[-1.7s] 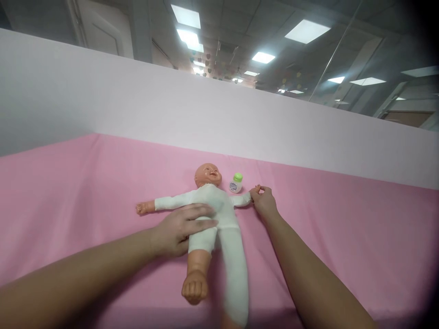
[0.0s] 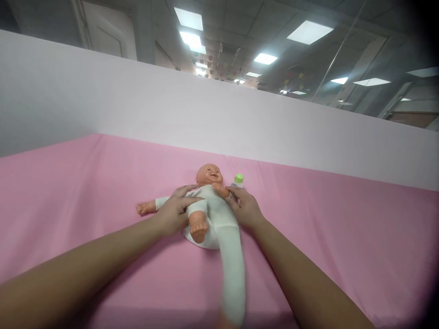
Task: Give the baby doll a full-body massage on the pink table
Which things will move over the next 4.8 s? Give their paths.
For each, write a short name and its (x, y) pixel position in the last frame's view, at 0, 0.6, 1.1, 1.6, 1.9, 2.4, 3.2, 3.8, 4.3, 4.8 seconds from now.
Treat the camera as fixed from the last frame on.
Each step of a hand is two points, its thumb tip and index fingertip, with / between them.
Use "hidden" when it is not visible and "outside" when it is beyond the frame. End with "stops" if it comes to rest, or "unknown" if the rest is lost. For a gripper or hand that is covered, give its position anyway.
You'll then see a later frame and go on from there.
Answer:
baby doll in white suit: (215, 211) (216, 213) (215, 211) (214, 211) (216, 211) (216, 211) (216, 211) (215, 211) (214, 212) (205, 210)
left hand: (195, 212)/(205, 202) (204, 251)/(219, 240) (199, 215)/(206, 202) (204, 267)/(222, 257) (203, 236)/(217, 228) (198, 217)/(207, 203) (200, 216)/(212, 210) (205, 240)/(219, 229) (199, 250)/(225, 238) (182, 224)/(194, 193)
right hand: (228, 197)/(224, 188) (252, 191)/(259, 187) (224, 201)/(218, 192) (254, 190)/(259, 186) (248, 187)/(255, 179) (238, 191)/(241, 180) (237, 191)/(240, 181) (243, 187)/(250, 178) (249, 193)/(250, 187) (221, 205)/(217, 201)

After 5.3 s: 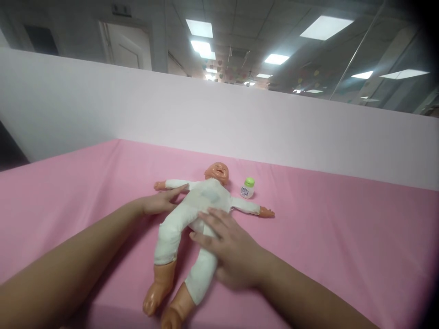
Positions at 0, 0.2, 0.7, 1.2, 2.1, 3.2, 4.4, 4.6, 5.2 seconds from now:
right hand: (218, 265)/(193, 237) (203, 281)/(187, 271) (205, 276)/(200, 274) (235, 205)/(230, 191) (185, 323)/(197, 301) (192, 298)/(189, 282) (201, 278)/(196, 263) (192, 306)/(190, 293) (221, 208)/(212, 197)

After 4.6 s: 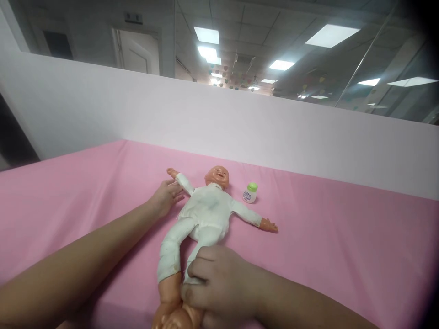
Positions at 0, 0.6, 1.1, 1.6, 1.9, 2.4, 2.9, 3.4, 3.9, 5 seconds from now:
left hand: (185, 186)/(179, 179) (207, 212)/(213, 197) (191, 188)/(188, 185) (200, 198)/(201, 181) (201, 206)/(211, 190) (190, 187)/(189, 181) (202, 199)/(207, 187) (200, 196)/(204, 182) (177, 177)/(178, 178) (177, 182)/(170, 175)
right hand: (193, 310)/(192, 296) (224, 212)/(216, 201) (201, 296)/(197, 278) (208, 263)/(199, 248) (220, 213)/(219, 201) (205, 277)/(198, 260) (207, 258)/(192, 245) (222, 220)/(217, 206) (190, 320)/(182, 307) (190, 322)/(183, 303)

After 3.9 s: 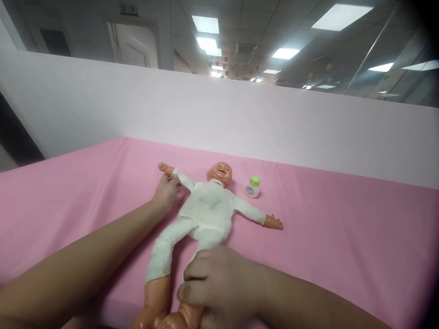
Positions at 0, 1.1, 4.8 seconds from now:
baby doll in white suit: (209, 210) (210, 209) (223, 205)
left hand: (177, 173)/(178, 174) (177, 178)/(170, 171) (230, 226)/(221, 182)
right hand: (191, 315)/(184, 303) (191, 319)/(184, 300) (242, 207)/(243, 202)

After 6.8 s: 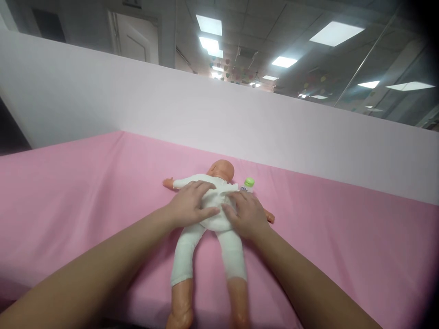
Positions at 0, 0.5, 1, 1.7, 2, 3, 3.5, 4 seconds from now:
left hand: (219, 209)/(217, 188) (210, 193)/(207, 188) (208, 225)/(204, 230) (213, 203)/(217, 199) (217, 204)/(210, 212) (213, 207)/(218, 190) (214, 210)/(215, 187) (207, 189)/(197, 194)
right hand: (224, 204)/(225, 197) (223, 208)/(224, 191) (221, 225)/(223, 231) (222, 211)/(220, 201) (216, 217)/(213, 207) (216, 215)/(219, 192) (215, 215)/(222, 189) unknown

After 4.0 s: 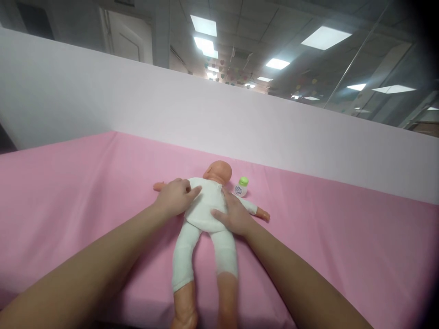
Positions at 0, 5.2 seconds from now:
baby doll in white suit: (209, 206) (232, 252)
left hand: (202, 189)/(192, 194) (226, 238)/(232, 245)

